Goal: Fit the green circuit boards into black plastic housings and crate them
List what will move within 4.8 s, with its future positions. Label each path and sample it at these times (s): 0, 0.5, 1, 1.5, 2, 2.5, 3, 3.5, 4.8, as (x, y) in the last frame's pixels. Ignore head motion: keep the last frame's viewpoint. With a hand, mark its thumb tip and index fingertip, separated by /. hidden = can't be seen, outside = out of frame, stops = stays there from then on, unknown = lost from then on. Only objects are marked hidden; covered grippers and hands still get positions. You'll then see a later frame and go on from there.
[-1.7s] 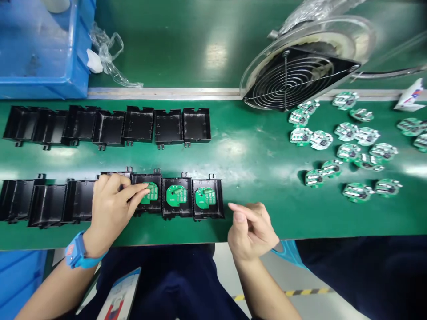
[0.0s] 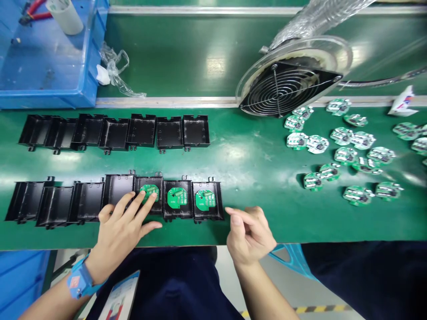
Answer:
green circuit board: (358, 195) (358, 195) (358, 195) (358, 195) (368, 190) (325, 222) (183, 245) (120, 190) (118, 190)
right hand: (232, 213)/(227, 209) (239, 217)/(227, 211) (377, 214)/(357, 204) (405, 209)/(385, 201) (396, 198)/(373, 198) (370, 235)/(315, 227) (195, 237)/(181, 233) unknown

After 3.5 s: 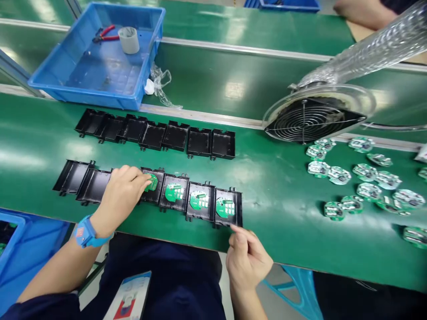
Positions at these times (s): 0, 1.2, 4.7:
green circuit board: (361, 144) (361, 144) (280, 214)
left hand: (150, 182)/(149, 179) (150, 207)/(150, 185) (219, 241)/(228, 245)

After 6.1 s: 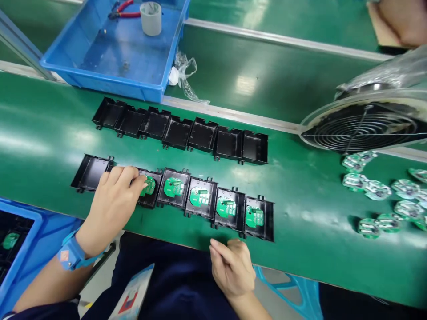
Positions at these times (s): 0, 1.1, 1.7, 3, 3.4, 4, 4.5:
green circuit board: (356, 182) (356, 182) (356, 182) (356, 182) (356, 182) (383, 200) outside
left hand: (144, 186)/(145, 180) (144, 215)/(143, 192) (146, 210)/(146, 190) unknown
right hand: (216, 244)/(213, 239) (142, 229)/(155, 196) (134, 216)/(148, 189) (354, 277)/(326, 259) (338, 265)/(317, 256) (355, 276)/(321, 258) outside/(391, 252)

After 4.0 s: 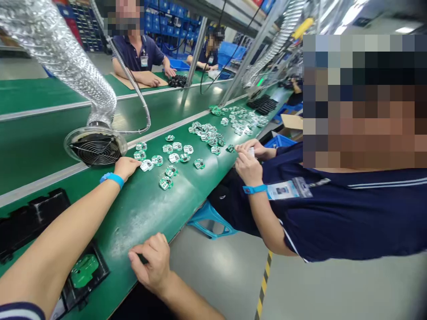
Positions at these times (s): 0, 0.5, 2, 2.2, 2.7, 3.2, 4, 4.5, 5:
green circuit board: (141, 180) (133, 196) hidden outside outside outside outside outside hidden
right hand: (133, 254)/(131, 253) (145, 220)/(141, 215) outside outside outside unknown

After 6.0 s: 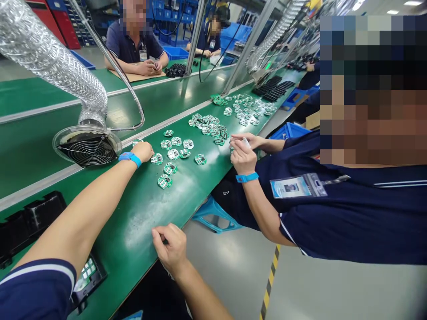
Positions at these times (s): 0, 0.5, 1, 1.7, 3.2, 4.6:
green circuit board: (145, 164) (151, 166) (68, 278) hidden outside outside
left hand: (156, 155)/(152, 153) (141, 163)/(140, 167) outside/(14, 307) unknown
right hand: (156, 230)/(153, 234) (166, 211)/(161, 207) (55, 294)/(75, 291) unknown

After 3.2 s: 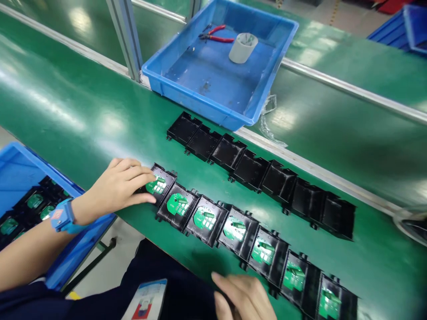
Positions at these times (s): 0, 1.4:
left hand: (155, 200)/(155, 179) (144, 199)/(155, 188)
right hand: (206, 279)/(203, 264) (142, 216)/(153, 190)

